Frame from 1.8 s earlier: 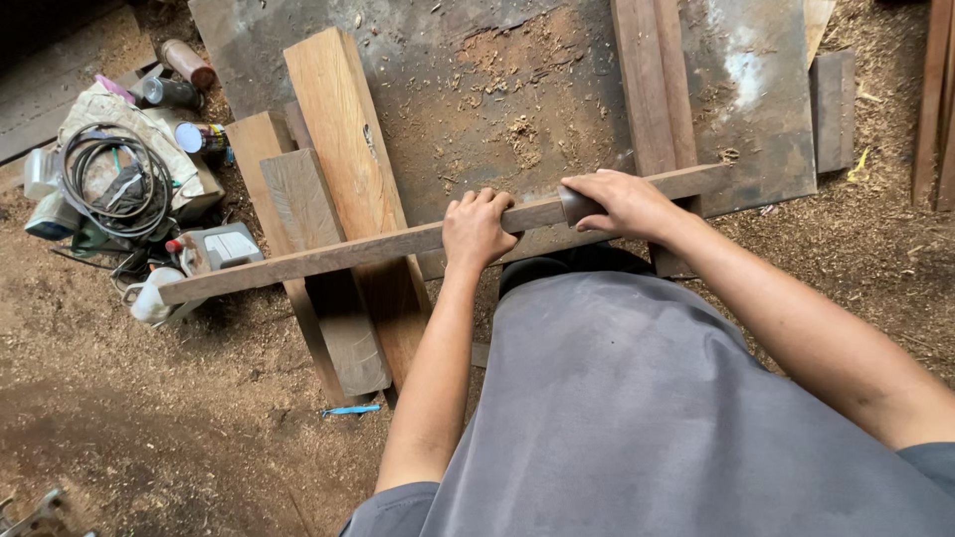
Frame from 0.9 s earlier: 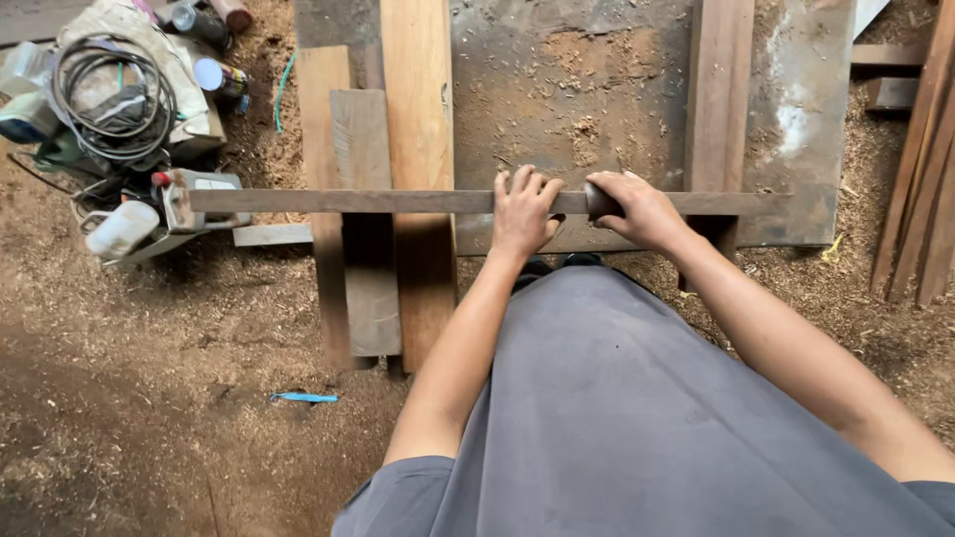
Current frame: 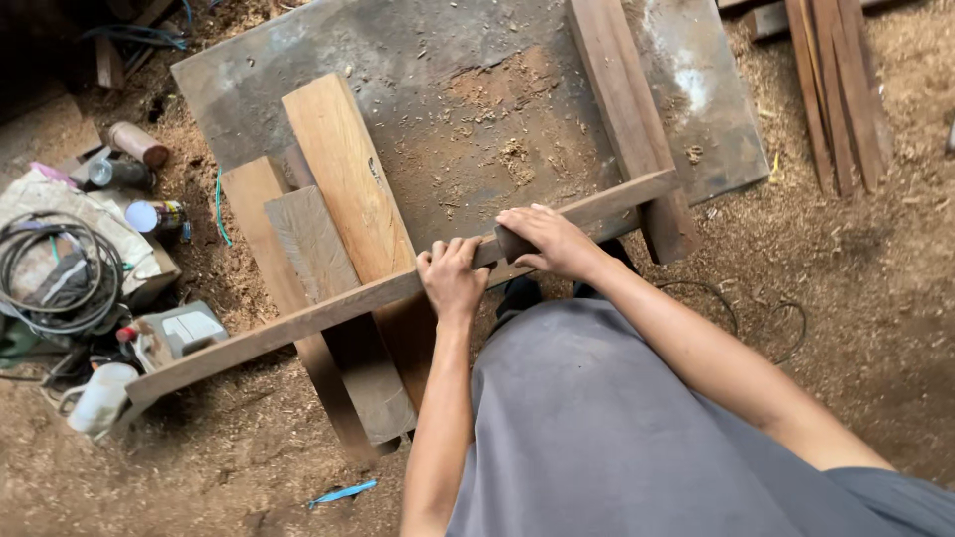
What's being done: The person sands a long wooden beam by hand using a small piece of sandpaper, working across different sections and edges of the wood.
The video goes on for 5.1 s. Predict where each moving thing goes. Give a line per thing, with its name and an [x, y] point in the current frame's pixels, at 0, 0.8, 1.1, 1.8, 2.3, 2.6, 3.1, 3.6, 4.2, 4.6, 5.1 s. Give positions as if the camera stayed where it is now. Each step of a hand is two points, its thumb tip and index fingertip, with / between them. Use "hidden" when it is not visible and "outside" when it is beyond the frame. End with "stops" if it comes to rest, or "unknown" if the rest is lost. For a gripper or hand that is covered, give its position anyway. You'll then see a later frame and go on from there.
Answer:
long narrow wooden beam: [415, 280] [428, 282] [420, 283] [424, 277] [431, 277] [433, 276] [432, 278] [441, 274] [441, 270] [447, 262] [493, 248]
small dark piece of sandpaper: [512, 242] [508, 247] [510, 244] [548, 226] [565, 223] [547, 231] [560, 227] [568, 227] [595, 207] [543, 228] [596, 209]
left hand: [482, 268]/[478, 240] [496, 265]/[491, 231] [494, 262]/[491, 238] [496, 262]/[496, 237] [498, 264]/[498, 240] [499, 264]/[499, 238] [503, 266]/[502, 236] [501, 263]/[505, 238] [481, 271]/[476, 239] [494, 258]/[491, 241] [548, 242]/[547, 207]
right hand: [518, 268]/[501, 219] [521, 274]/[503, 223] [519, 266]/[503, 219] [550, 250]/[536, 201] [565, 247]/[551, 198] [555, 257]/[536, 211] [579, 243]/[552, 208] [578, 249]/[554, 211] [601, 230]/[574, 189] [545, 253]/[523, 205] [595, 231]/[583, 182]

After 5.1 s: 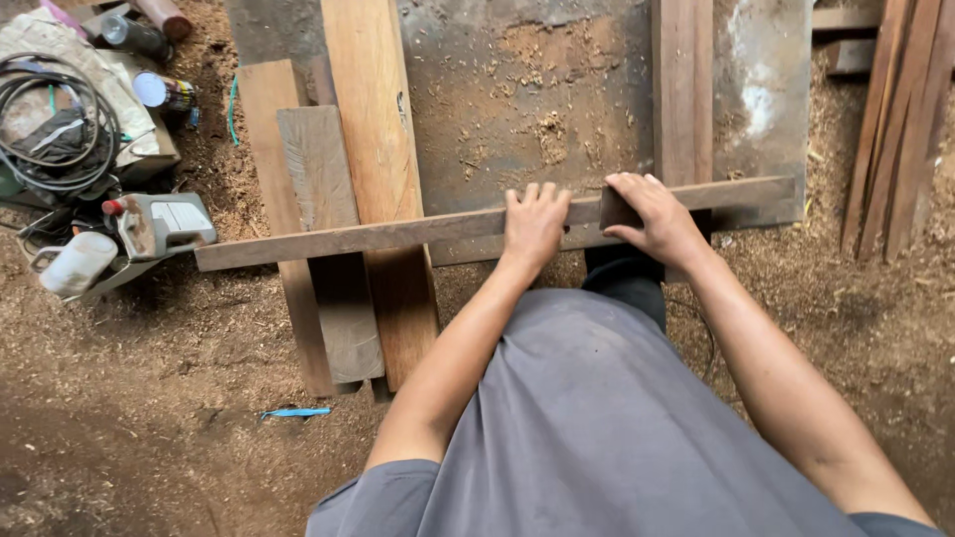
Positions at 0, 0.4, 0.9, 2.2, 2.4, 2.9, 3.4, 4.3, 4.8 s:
long narrow wooden beam: [500, 221] [500, 219] [512, 215] [502, 218] [502, 216] [501, 217] [501, 213] [521, 216] [522, 217]
small dark piece of sandpaper: [616, 209] [554, 209] [551, 205] [551, 212] [548, 210] [547, 212] [548, 210] [610, 202] [617, 204]
left hand: [557, 230]/[566, 193] [506, 228]/[512, 196] [513, 223]/[515, 210] [518, 226]/[525, 196] [518, 227]/[524, 198] [518, 227]/[524, 196] [522, 224]/[524, 197] [528, 234]/[524, 200] [531, 232]/[527, 202]
right hand: [608, 231]/[611, 177] [551, 237]/[544, 179] [547, 232]/[541, 173] [548, 239]/[538, 181] [548, 239]/[538, 181] [546, 240]/[538, 182] [544, 235]/[540, 182] [606, 229]/[599, 177] [616, 229]/[600, 178]

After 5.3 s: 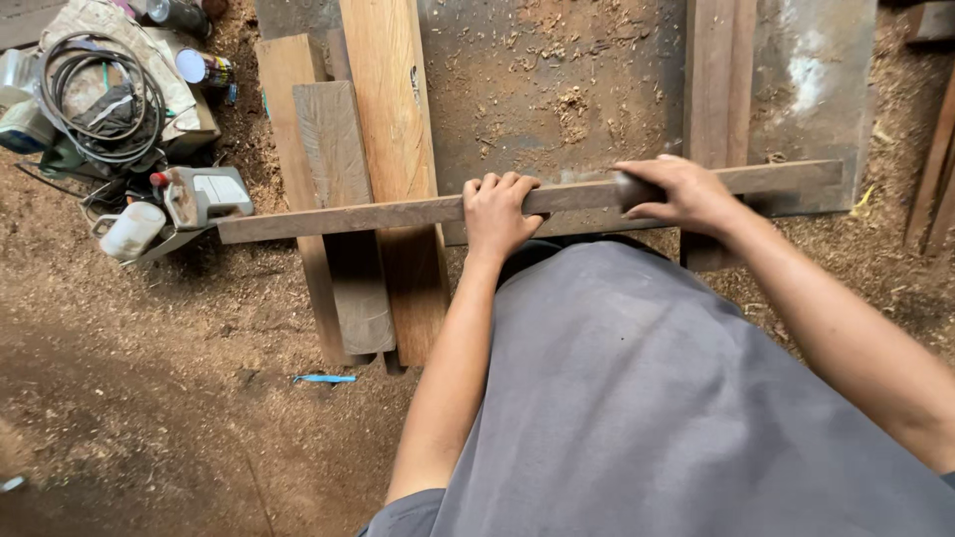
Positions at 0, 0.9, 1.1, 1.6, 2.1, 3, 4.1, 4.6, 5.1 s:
long narrow wooden beam: [530, 200] [546, 196] [558, 202] [565, 200] [595, 193] [660, 180] [663, 178] [685, 184] [715, 169]
small dark piece of sandpaper: [634, 189] [621, 183] [552, 195] [613, 192] [607, 191] [620, 184] [605, 183] [569, 189] [599, 180]
left hand: [537, 214]/[533, 184] [541, 224]/[530, 175] [538, 216]/[535, 190] [526, 216]/[528, 191] [518, 222]/[504, 179] [542, 218]/[523, 177] [512, 200]/[516, 181] [521, 207]/[519, 183] [531, 193]/[528, 176]
right hand: [630, 214]/[618, 160] [616, 211]/[609, 153] [552, 223]/[541, 166] [602, 216]/[601, 157] [598, 216]/[598, 157] [618, 210]/[604, 159] [595, 207]/[593, 158] [563, 214]/[561, 158] [596, 214]/[591, 158]

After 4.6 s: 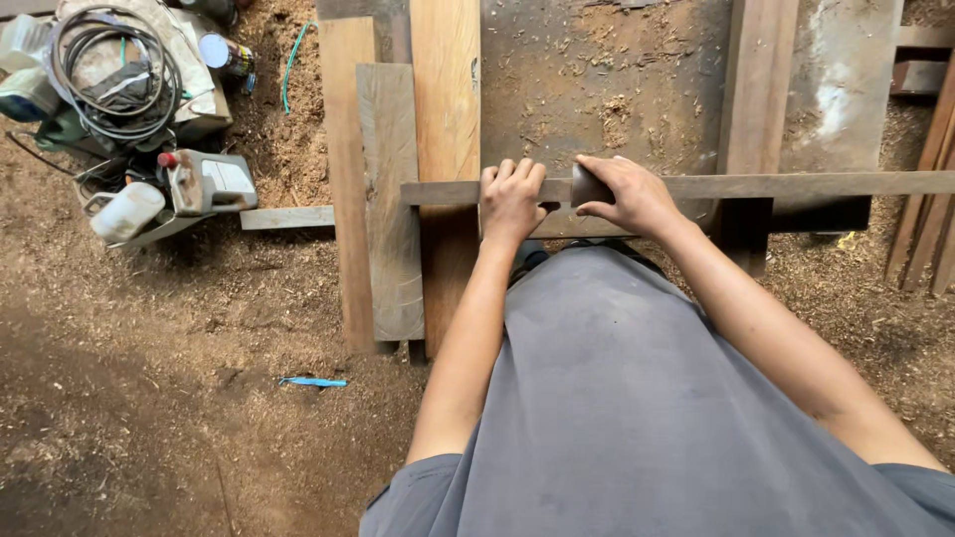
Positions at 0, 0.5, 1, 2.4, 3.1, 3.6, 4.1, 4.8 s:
long narrow wooden beam: [698, 186] [724, 176] [712, 174] [685, 179] [709, 173] [695, 177] [697, 178] [671, 181]
small dark piece of sandpaper: [588, 186] [616, 180] [647, 184] [594, 182] [583, 179] [630, 184] [657, 177] [519, 191]
left hand: [537, 204]/[539, 179] [548, 190]/[548, 173] [527, 205]/[536, 193] [535, 206]/[525, 153] [531, 215]/[529, 168] [565, 227]/[546, 153] [567, 204]/[563, 171] [500, 205]/[504, 176]
right hand: [581, 210]/[582, 156] [612, 212]/[610, 159] [642, 209]/[638, 156] [585, 211]/[590, 151] [571, 207]/[577, 150] [622, 208]/[623, 152] [646, 202]/[656, 147] [525, 217]/[515, 168]

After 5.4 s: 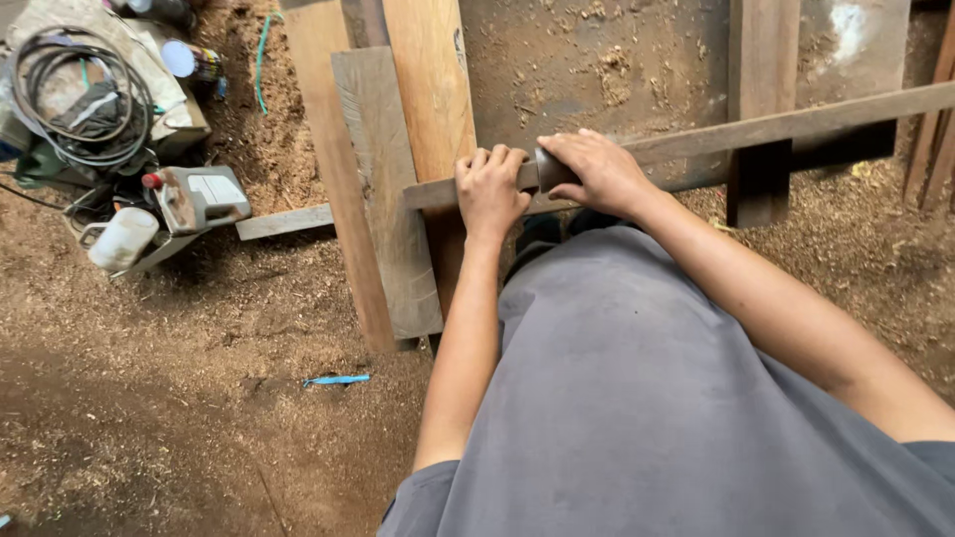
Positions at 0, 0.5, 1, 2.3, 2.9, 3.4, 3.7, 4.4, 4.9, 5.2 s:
long narrow wooden beam: [694, 143] [716, 141] [717, 130] [636, 156] [628, 153] [629, 154] [629, 154] [588, 163] stops
small dark piece of sandpaper: [552, 169] [626, 163] [657, 142] [593, 161] [623, 156] [623, 157] [623, 157] [605, 158] stops
left hand: [517, 186]/[523, 159] [548, 205]/[523, 163] [609, 179]/[608, 130] [552, 191]/[554, 156] [593, 177]/[595, 146] [594, 178]/[595, 148] [593, 177]/[596, 148] [560, 183]/[565, 154] stops
right hand: [555, 196]/[542, 138] [627, 188]/[618, 138] [652, 173]/[645, 111] [595, 189]/[581, 133] [622, 185]/[611, 122] [621, 185]/[609, 126] [621, 186]/[609, 124] [606, 190]/[591, 127] stops

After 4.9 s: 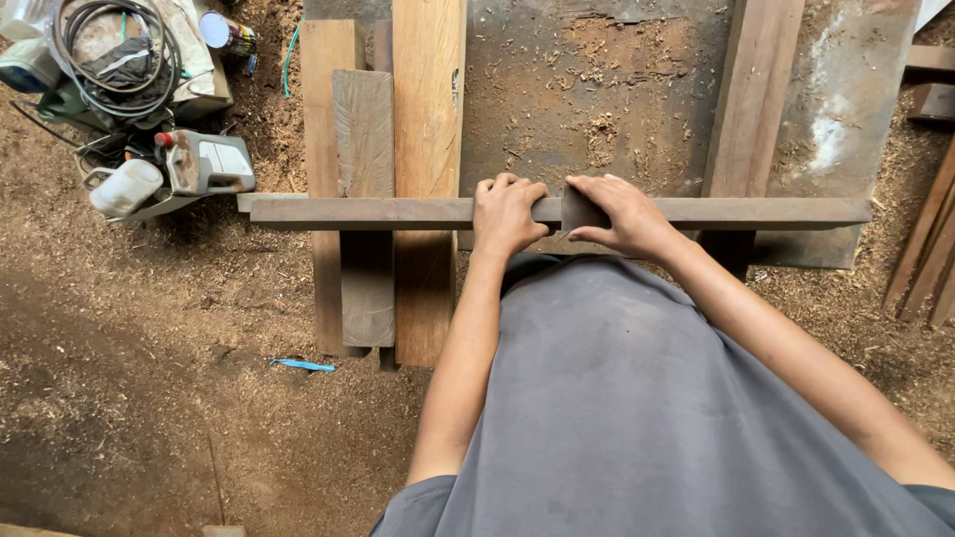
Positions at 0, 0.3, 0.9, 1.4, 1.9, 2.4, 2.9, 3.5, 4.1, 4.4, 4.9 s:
long narrow wooden beam: [557, 213] [559, 211] [565, 210] [564, 218] [567, 224] [509, 222] [516, 225] [514, 216] [526, 214] stops
small dark piece of sandpaper: [579, 210] [578, 209] [591, 204] [608, 217] [606, 219] [602, 217] [565, 220] [625, 218] [620, 211] [655, 211] [700, 212]
left hand: [541, 226]/[542, 199] [542, 225]/[542, 195] [552, 225]/[545, 195] [543, 233]/[549, 204] [571, 239]/[581, 206] [535, 231]/[539, 207] [525, 224]/[533, 207] [538, 225]/[544, 203] [544, 227]/[544, 200] [548, 230]/[545, 200] [595, 233]/[598, 201]
right hand: [571, 239]/[570, 178] [573, 235]/[569, 176] [584, 234]/[579, 173] [604, 247]/[592, 186] [599, 248]/[603, 180] [591, 244]/[598, 171] [566, 249]/[555, 184] [621, 239]/[613, 189] [607, 239]/[615, 180] [644, 237]/[648, 182] [684, 236]/[691, 179]

